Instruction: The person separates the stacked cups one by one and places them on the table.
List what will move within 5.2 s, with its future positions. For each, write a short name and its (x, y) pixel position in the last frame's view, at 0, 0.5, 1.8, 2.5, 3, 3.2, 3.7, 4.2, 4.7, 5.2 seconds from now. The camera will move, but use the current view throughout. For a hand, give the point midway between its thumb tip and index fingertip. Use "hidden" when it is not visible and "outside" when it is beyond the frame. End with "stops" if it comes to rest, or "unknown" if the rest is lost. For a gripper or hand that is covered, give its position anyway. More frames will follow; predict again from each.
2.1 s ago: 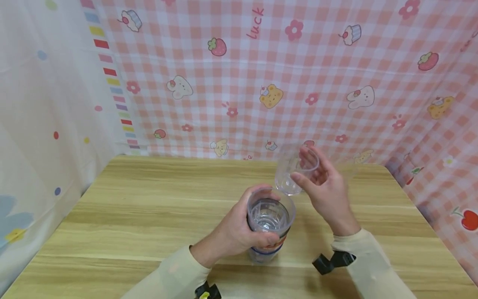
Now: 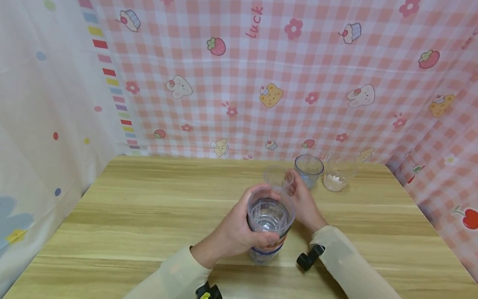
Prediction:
clear plastic cup: (277, 180) (276, 176) (273, 171) stops
left hand: (273, 204) (274, 205) (274, 205) (273, 205) (273, 204) (273, 205) (272, 212) (272, 216) stops
right hand: (280, 179) (279, 173) (277, 166) (281, 179) (285, 178) (288, 180) (290, 184) (291, 190) (290, 196) (279, 205)

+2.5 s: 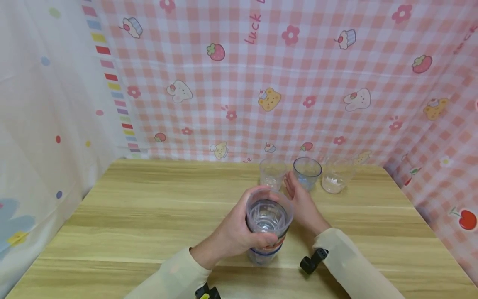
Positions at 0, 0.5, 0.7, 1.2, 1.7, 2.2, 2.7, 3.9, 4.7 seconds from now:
left hand: (271, 206) (271, 205) (271, 206) (271, 212) (271, 217) (272, 218) (271, 219) (266, 222) (267, 223)
right hand: (280, 181) (284, 180) (287, 182) (288, 186) (289, 192) (288, 197) (277, 206) (269, 212) (271, 210)

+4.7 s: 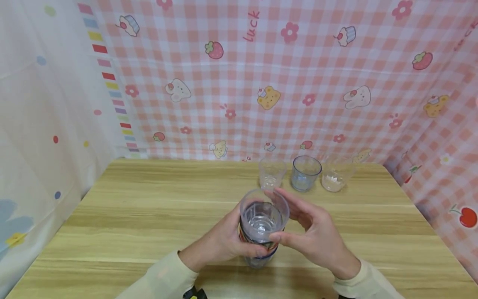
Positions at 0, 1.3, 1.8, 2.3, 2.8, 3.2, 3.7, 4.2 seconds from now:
clear plastic cup: (264, 216) (285, 191) (299, 181) (292, 184) (284, 190) (276, 192) (268, 193) (262, 191)
right hand: (270, 209) (293, 185) (305, 175) (296, 176) (287, 181) (279, 187) (273, 191) (266, 190)

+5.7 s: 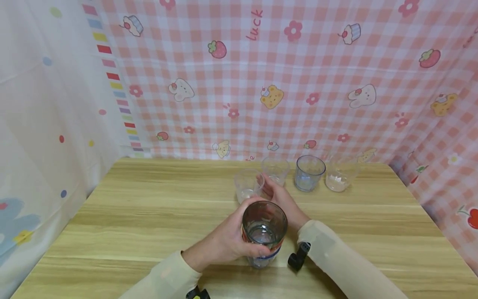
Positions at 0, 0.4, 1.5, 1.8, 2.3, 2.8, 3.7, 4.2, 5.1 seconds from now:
clear plastic cup: (249, 186) (246, 183) (241, 176) stops
left hand: (268, 219) (268, 218) (268, 219) (268, 220) (267, 219) (268, 219) (268, 220) (268, 226) (268, 231)
right hand: (256, 184) (253, 179) (247, 172) stops

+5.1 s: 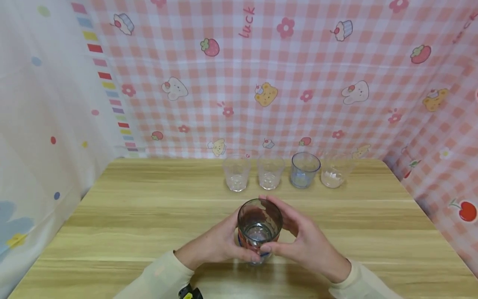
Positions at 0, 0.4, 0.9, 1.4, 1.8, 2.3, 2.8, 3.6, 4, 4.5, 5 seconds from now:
smoky gray plastic cup: (259, 224) (260, 224) (265, 217) (274, 207) (283, 204) (296, 202) (306, 199) (318, 199) (328, 197) (335, 197) (343, 198)
right hand: (261, 217) (262, 215) (268, 208) (277, 200) (285, 198) (299, 194) (306, 190) (316, 189) (326, 188) (334, 188) (342, 190)

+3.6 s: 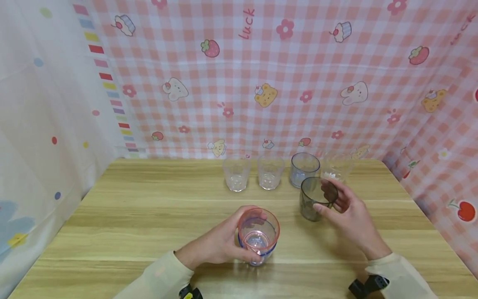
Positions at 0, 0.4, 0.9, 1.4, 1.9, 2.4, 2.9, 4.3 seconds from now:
smoky gray plastic cup: (317, 199) (327, 197) (335, 197) (343, 197) stops
right hand: (315, 189) (325, 188) (334, 188) (341, 190) (345, 191) (351, 193) (352, 191) (285, 210)

